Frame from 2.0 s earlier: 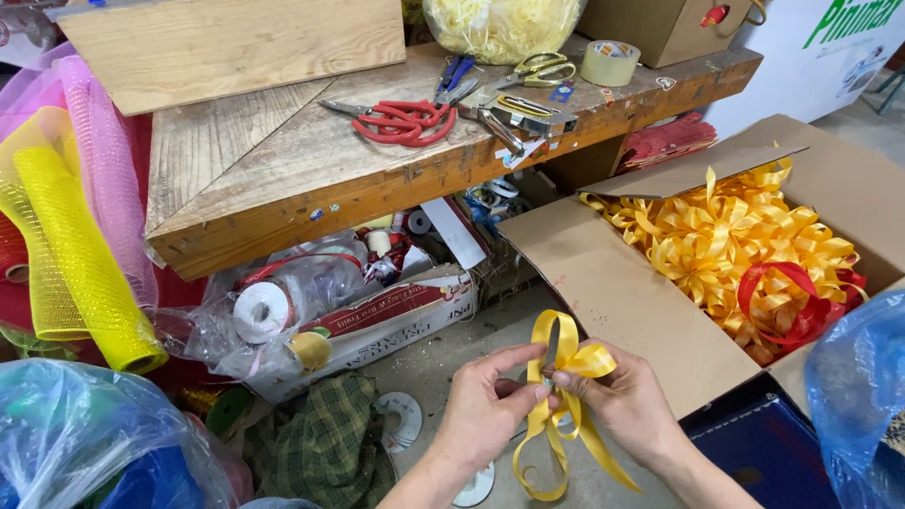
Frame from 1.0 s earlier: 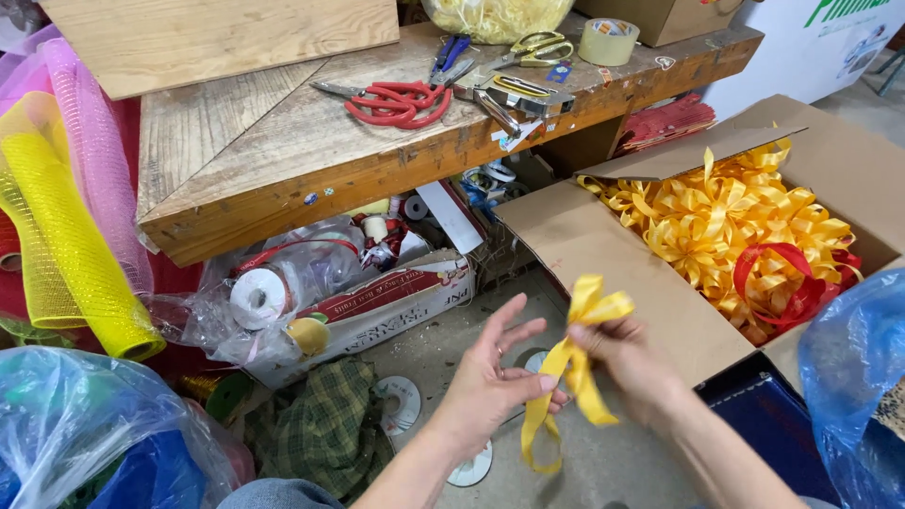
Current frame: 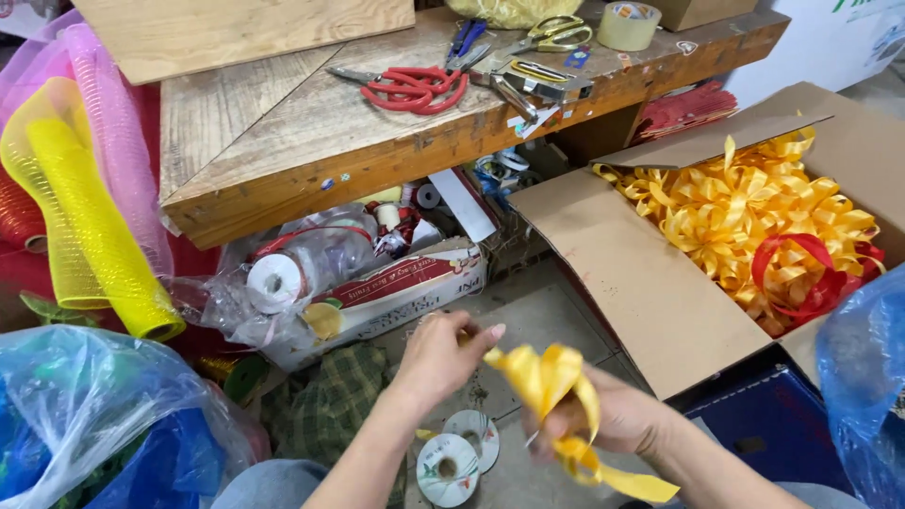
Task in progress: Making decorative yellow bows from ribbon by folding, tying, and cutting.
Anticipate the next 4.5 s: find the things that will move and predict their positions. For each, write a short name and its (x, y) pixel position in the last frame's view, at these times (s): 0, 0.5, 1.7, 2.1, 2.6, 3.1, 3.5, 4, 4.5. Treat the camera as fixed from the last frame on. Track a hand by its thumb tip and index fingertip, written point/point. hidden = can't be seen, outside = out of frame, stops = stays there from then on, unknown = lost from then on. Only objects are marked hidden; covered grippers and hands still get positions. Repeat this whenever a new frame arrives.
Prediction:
yellow ribbon bow: (554, 396) (535, 441) (564, 351) (558, 347) (581, 343) (594, 350) (586, 346) (575, 345) (577, 344)
left hand: (501, 326)/(476, 335) (545, 336)/(560, 357) (543, 360)/(549, 321) (537, 355)/(547, 316) (547, 367)/(555, 298) (535, 338)/(542, 327) (540, 352)/(552, 321) (545, 361)/(556, 323) (556, 361)/(563, 320)
right hand: (545, 436)/(533, 429) (527, 487)/(524, 467) (565, 341)/(548, 339) (558, 345)/(548, 334) (567, 343)/(565, 330) (585, 353)/(573, 345) (575, 348)/(565, 335) (557, 350)/(557, 326) (562, 347)/(555, 328)

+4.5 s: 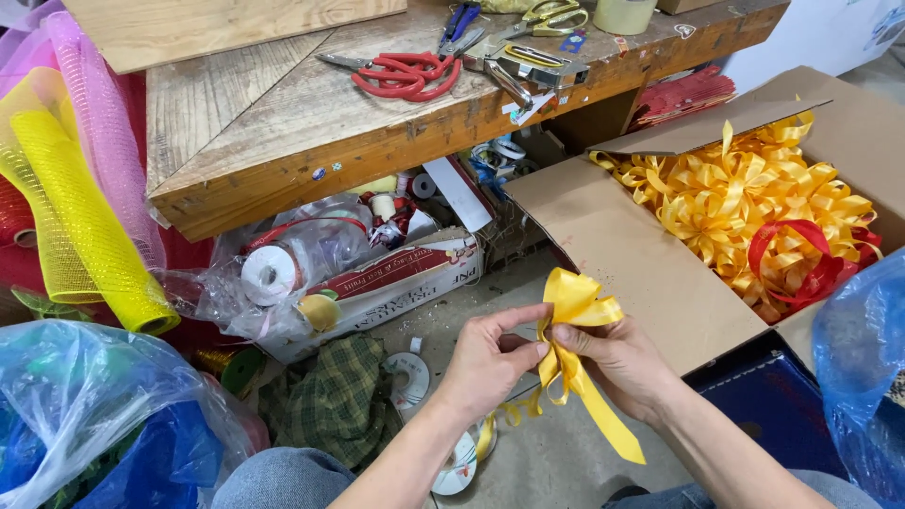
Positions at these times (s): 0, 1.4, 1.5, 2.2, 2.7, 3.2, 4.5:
yellow ribbon bow: (570, 332) (557, 377) (557, 375) (562, 328) (571, 325) (572, 322) (580, 326)
left hand: (549, 350)/(556, 309) (533, 282)/(521, 302) (536, 313)/(536, 368) (507, 311)/(499, 305) (528, 343)/(528, 308) (533, 350)/(535, 308) (529, 355)/(531, 282)
right hand: (555, 336)/(548, 317) (546, 408)/(532, 397) (545, 401)/(536, 398) (546, 327)/(545, 315) (563, 324)/(553, 315) (567, 319)/(555, 310) (562, 328)/(558, 303)

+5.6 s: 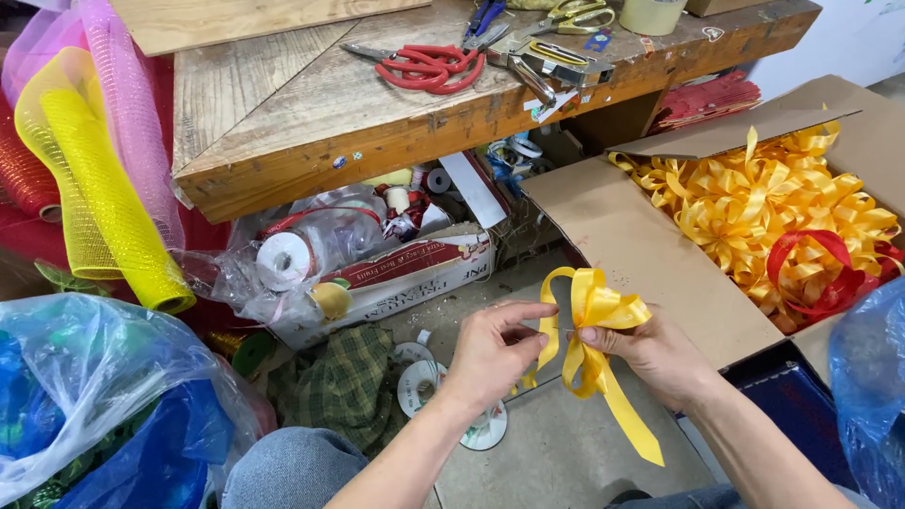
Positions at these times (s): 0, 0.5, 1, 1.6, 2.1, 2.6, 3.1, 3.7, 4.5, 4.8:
yellow ribbon bow: (594, 331) (587, 329) (581, 338) (620, 311) (792, 251) (562, 387) (553, 451) (540, 459) (587, 336) (587, 338)
left hand: (543, 339)/(555, 306) (548, 341)/(556, 303) (557, 351)/(566, 309) (539, 364)/(550, 357) (513, 363)/(522, 360) (546, 291)/(533, 304) (601, 380)/(595, 396) (544, 373)/(557, 354) (545, 340)/(546, 307) (547, 343)/(545, 324)
right hand: (583, 338)/(576, 311) (568, 334)/(569, 316) (551, 346)/(550, 312) (604, 316)/(601, 308) (758, 245)/(776, 222) (556, 422)/(534, 403) (531, 468)/(517, 446) (528, 468)/(518, 457) (578, 338)/(568, 327) (578, 338)/(568, 325)

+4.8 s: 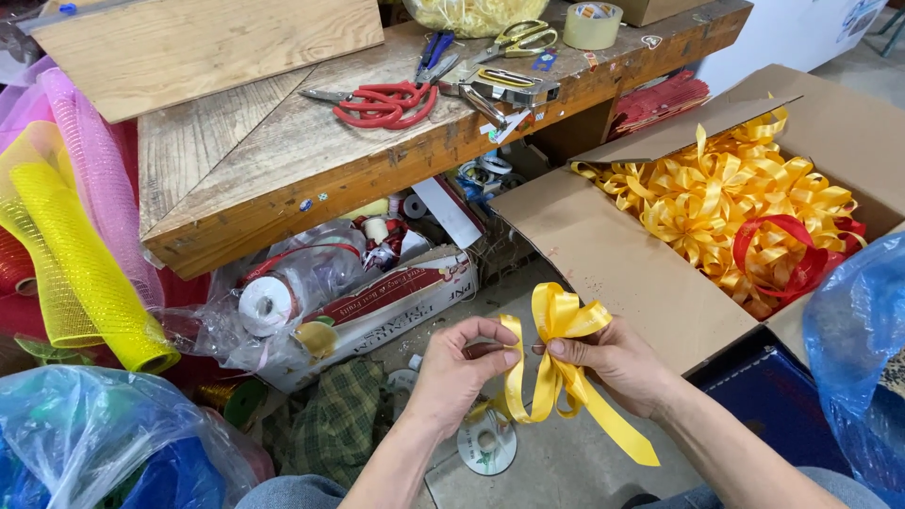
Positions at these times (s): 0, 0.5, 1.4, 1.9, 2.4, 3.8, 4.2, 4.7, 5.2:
yellow ribbon bow: (560, 348) (559, 346) (553, 351) (549, 344) (507, 327) (165, 341) (108, 358) (86, 481) (121, 431)
green spool of gold twist tie: (232, 399) (232, 399) (232, 399) (232, 399) (232, 399) hidden hidden (214, 382) (267, 420)
green plaid cloth: (334, 424) (334, 424) (334, 424) (334, 424) (334, 424) (334, 424) (299, 464) (293, 433) (293, 433)
left hand: (521, 358)/(516, 339) (526, 361)/(525, 325) (530, 367)/(537, 319) (539, 341)/(534, 346) (511, 329)/(498, 316) (153, 334)/(144, 340) (96, 358)/(86, 367) outside/(92, 484) (112, 454)/(113, 440)
right hand: (552, 349)/(543, 336) (550, 345)/(539, 332) (534, 353)/(527, 335) (533, 340)/(534, 330) (504, 304)/(496, 301) (364, 402)/(389, 389) (274, 447)/(297, 449) (254, 413)/(231, 395) (310, 415)/(316, 419)

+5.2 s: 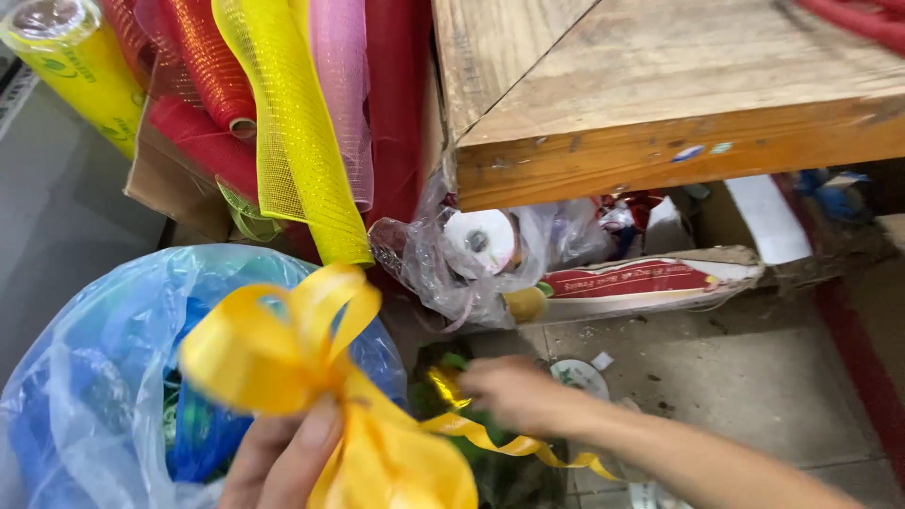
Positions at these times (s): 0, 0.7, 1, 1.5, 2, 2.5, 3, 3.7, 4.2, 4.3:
yellow ribbon bow: (337, 389) (870, 372) outside outside (830, 348) (666, 287) (683, 283) (833, 365) (862, 371) (886, 373)
large red-handled scissors: (863, 14) (863, 14) (863, 14) (863, 14) (863, 14) outside outside outside outside outside
green spool of gold twist tie: (450, 385) (767, 429) stops
gold twist tie piece: hidden hidden outside outside outside (843, 377) (815, 359) outside outside outside
left hand: (328, 424)/(326, 394) (857, 370)/(830, 350) outside outside (811, 346)/(796, 336) (656, 285)/(638, 270) (681, 287)/(662, 264) (847, 361)/(807, 323) (864, 365)/(832, 345) (884, 370)/(849, 347)
right hand: (483, 385)/(485, 390) (851, 485)/(853, 471) outside outside outside outside outside outside outside outside

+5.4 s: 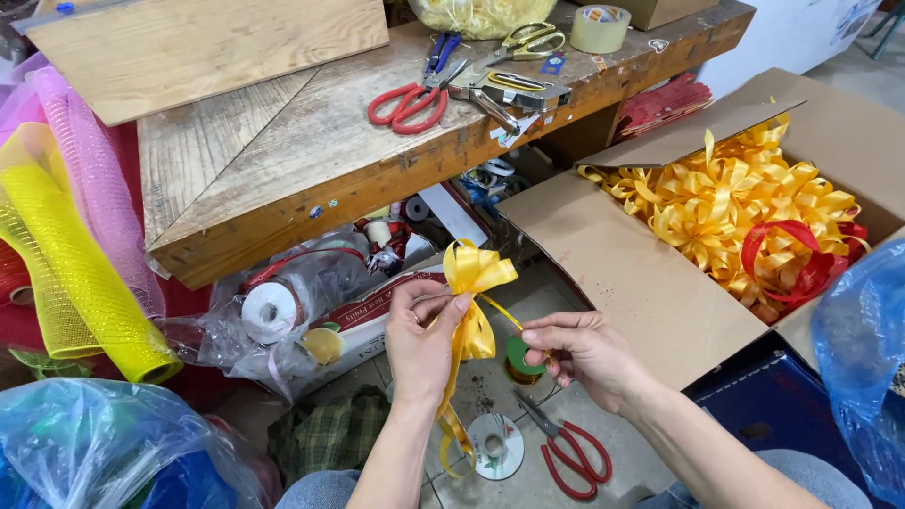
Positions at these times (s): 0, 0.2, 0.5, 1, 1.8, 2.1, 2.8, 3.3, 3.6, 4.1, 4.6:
yellow ribbon bow: (471, 294) (492, 307) (500, 307) (515, 311) (511, 313) (512, 318) (551, 337) (523, 314) (540, 325) (540, 323) (543, 336)
gold twist tie piece: (502, 311) (517, 318) (519, 308) (501, 334) (529, 318) (540, 305) (564, 278) (551, 298) (548, 333) (544, 324) (549, 331)
left hand: (467, 296)/(444, 283) (490, 307)/(466, 288) (500, 306)/(488, 298) (509, 328)/(509, 319) (504, 303)/(502, 295) (509, 309)/(506, 300) (546, 335)/(547, 316) (524, 328)/(522, 318) (536, 338)/(535, 327) (535, 334)/(530, 330) (545, 340)/(535, 337)
right hand: (525, 336)/(519, 330) (531, 328)/(524, 323) (534, 320)/(529, 307) (516, 328)/(500, 319) (538, 312)/(532, 302) (528, 324)/(517, 324) (559, 295)/(558, 300) (581, 299)/(585, 282) (550, 345)/(550, 325) (567, 331)/(560, 317) (563, 336)/(560, 327)

